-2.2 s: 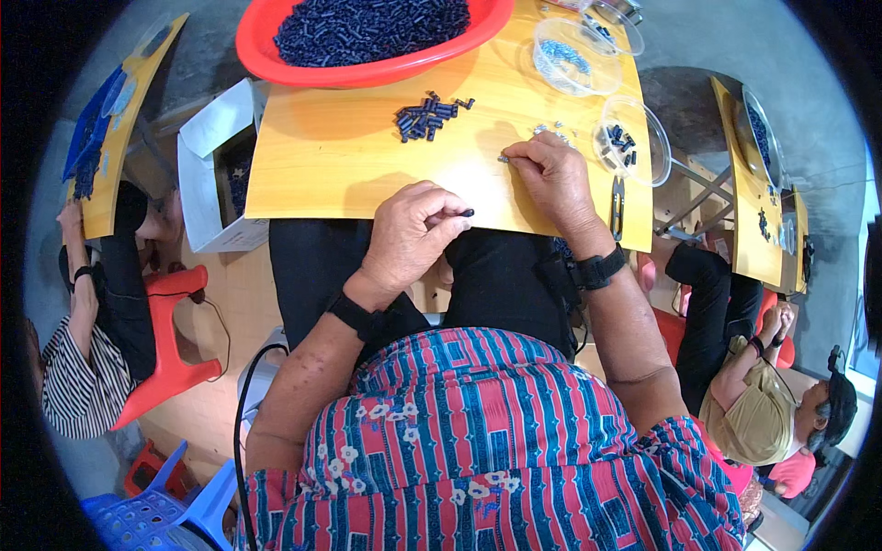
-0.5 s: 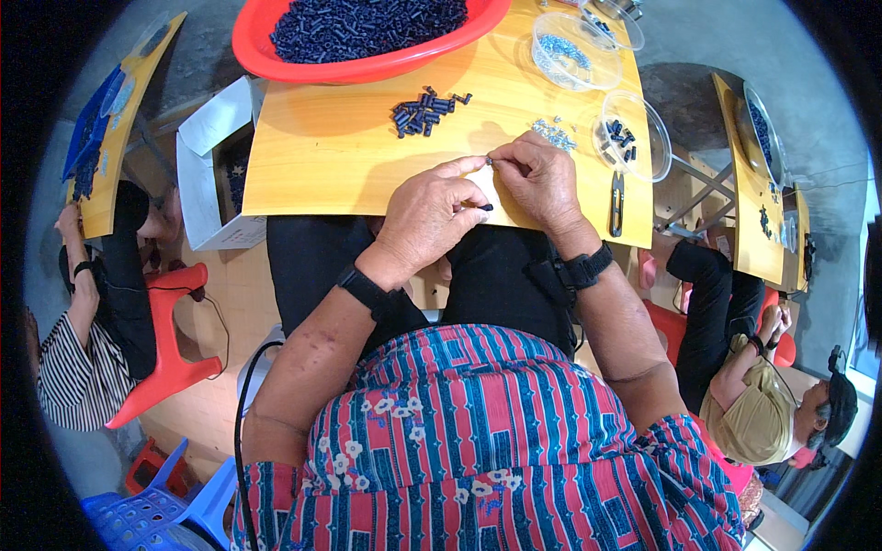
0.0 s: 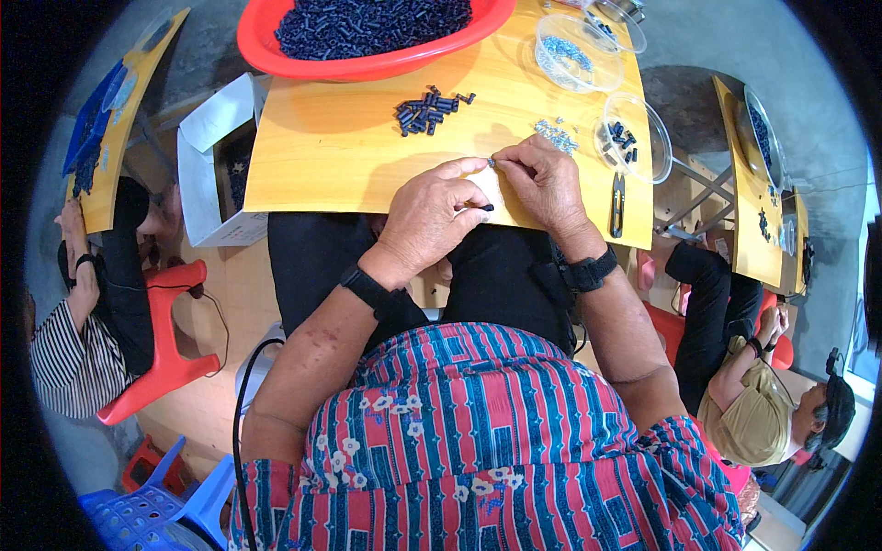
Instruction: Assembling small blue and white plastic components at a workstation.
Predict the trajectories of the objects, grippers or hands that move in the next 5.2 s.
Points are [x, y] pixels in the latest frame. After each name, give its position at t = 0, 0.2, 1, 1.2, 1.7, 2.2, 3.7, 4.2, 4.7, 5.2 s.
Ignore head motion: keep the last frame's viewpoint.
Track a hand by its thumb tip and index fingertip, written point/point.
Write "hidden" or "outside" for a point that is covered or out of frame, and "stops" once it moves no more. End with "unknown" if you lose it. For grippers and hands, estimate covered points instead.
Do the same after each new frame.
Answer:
dark blue plastic tube: [488, 207] [488, 208] [483, 203] [481, 197] [478, 194] [481, 192] hidden [472, 195] stops
right hand: [504, 163]/[501, 161] [500, 162]/[500, 161] [496, 165]/[492, 157] [498, 165]/[495, 160] [545, 124]/[543, 111] [511, 150]/[506, 144] [567, 164]/[571, 159] [572, 173]/[571, 166] [572, 172]/[571, 170] [578, 178]/[578, 174]

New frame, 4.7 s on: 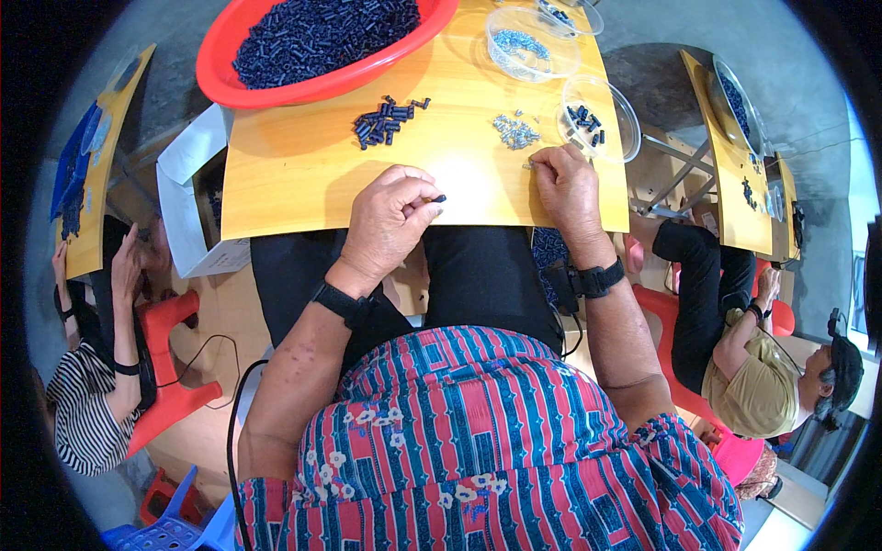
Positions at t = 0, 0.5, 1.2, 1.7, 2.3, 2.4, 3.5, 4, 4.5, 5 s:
dark blue plastic tube: [440, 198] [439, 198] [438, 196] [445, 191] [445, 197] [444, 197] [445, 193] [443, 188] [442, 195] [420, 196]
tiny pale blue plastic piece: [529, 165] [532, 165] [534, 181] [489, 172] [453, 197] [452, 196] [450, 195] [448, 190] hidden hidden
left hand: [437, 207]/[434, 199] [436, 206]/[433, 198] [436, 204]/[434, 197] [438, 202]/[438, 194] [438, 207]/[437, 200] [438, 207]/[437, 200] [437, 202]/[434, 196] [438, 198]/[433, 194] [438, 205]/[433, 200] [417, 202]/[414, 197]
right hand: [540, 163]/[539, 161] [547, 169]/[547, 164] [543, 188]/[540, 184] [492, 182]/[491, 170] [459, 198]/[455, 191] [458, 197]/[455, 191] [457, 195]/[450, 187] [457, 196]/[451, 192] [455, 199]/[452, 192] [445, 143]/[448, 132]

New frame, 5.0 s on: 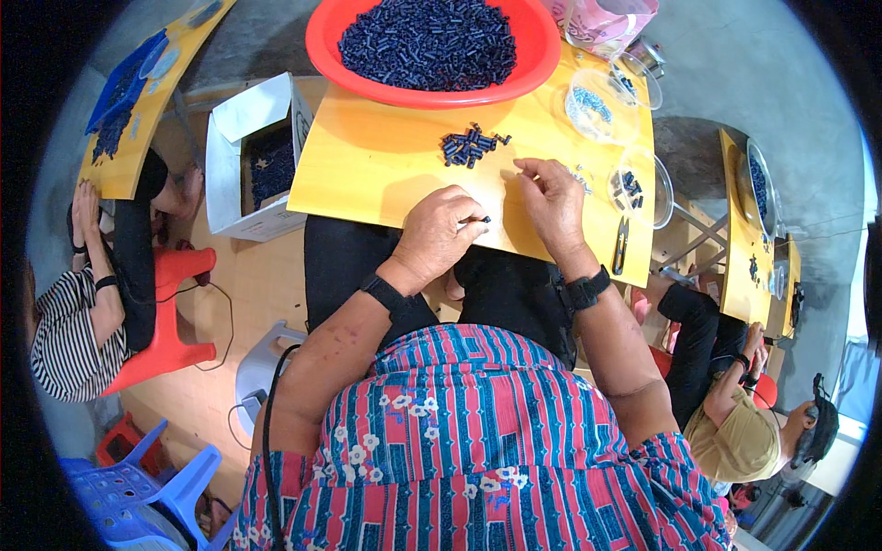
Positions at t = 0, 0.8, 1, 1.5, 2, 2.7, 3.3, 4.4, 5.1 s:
small dark blue plastic insert: [507, 139] [510, 168] [510, 188] [496, 214] [492, 206] [496, 204] [492, 210] [493, 215] [489, 219]
right hand: [516, 178]/[519, 170] [519, 169]/[518, 172] [516, 192]/[519, 186] [506, 210]/[504, 210] [500, 210]/[498, 207] [508, 205]/[504, 202] [503, 206]/[498, 205] [500, 218]/[500, 210] [496, 222]/[494, 214]

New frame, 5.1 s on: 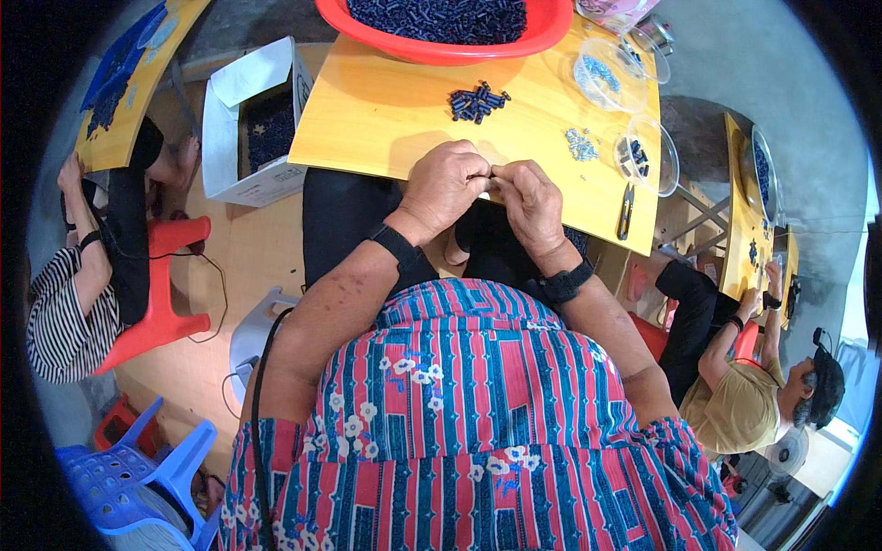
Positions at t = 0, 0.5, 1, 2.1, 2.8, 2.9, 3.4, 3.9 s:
left hand: [485, 181]/[479, 177] [486, 182]/[481, 178] [487, 189]/[484, 184] [487, 198]/[488, 179] [487, 192]/[486, 182] [486, 192]/[485, 181] [484, 198]/[481, 164] [488, 205]/[485, 181]
right hand: [501, 180]/[498, 172] [499, 183]/[498, 174] [510, 169]/[504, 164] [448, 180]/[446, 151] [452, 152]/[451, 144] [451, 153]/[448, 143] [430, 170]/[434, 155] [423, 187]/[431, 154]

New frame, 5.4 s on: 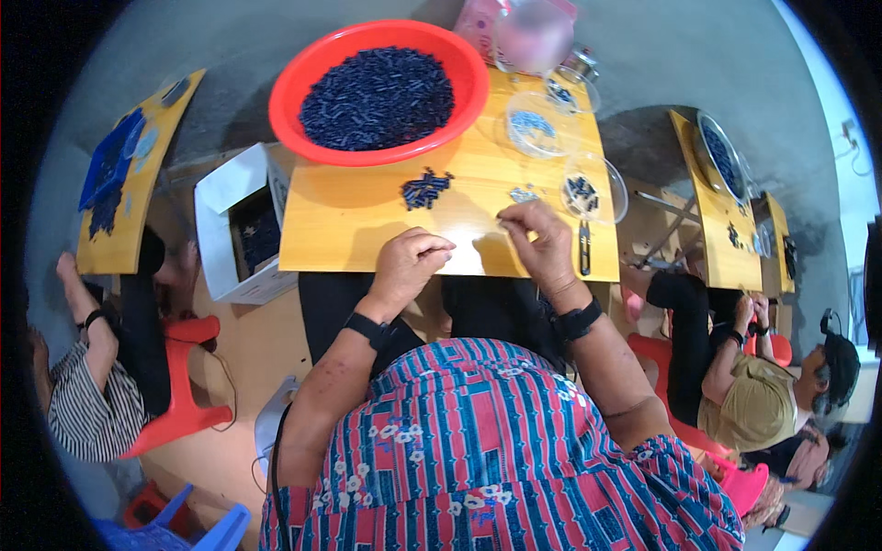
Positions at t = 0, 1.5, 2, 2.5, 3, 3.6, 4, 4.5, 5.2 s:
dark blue plastic tube: hidden [450, 179] [450, 188] [454, 202] [458, 235] [440, 239] [440, 245] [448, 252] [455, 251]
left hand: [447, 255]/[450, 250] [455, 260]/[457, 254] [454, 259]/[457, 255] [453, 257]/[455, 250] [453, 252]/[450, 244] [441, 248]/[434, 244] [441, 251]/[432, 248] [444, 258]/[438, 255] [453, 258]/[452, 253]
right hand: [509, 223]/[506, 214] [453, 188]/[449, 174] [456, 195]/[449, 187] [457, 208]/[451, 196] [460, 239]/[455, 227] [450, 248]/[442, 235] [452, 249]/[444, 239] [453, 246]/[448, 236] [546, 236]/[546, 234]

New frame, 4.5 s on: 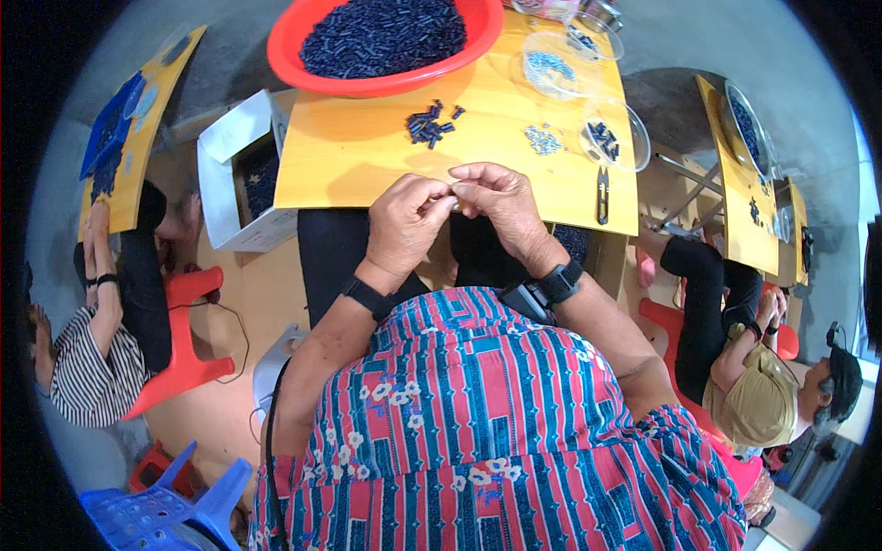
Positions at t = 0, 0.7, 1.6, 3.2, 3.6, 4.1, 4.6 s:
tiny pale blue plastic piece: hidden [551, 174] [546, 168] [467, 203] [465, 199] [463, 194] hidden
left hand: [448, 198]/[441, 194] [457, 199]/[457, 193] [461, 206]/[459, 200] [459, 211]/[451, 207] [456, 203]/[449, 202] stops
right hand: [458, 185]/[452, 175] [559, 182]/[559, 181] [558, 175]/[549, 169] [475, 204]/[463, 198] [473, 207]/[459, 193] [467, 205]/[462, 191] [465, 204]/[462, 191]

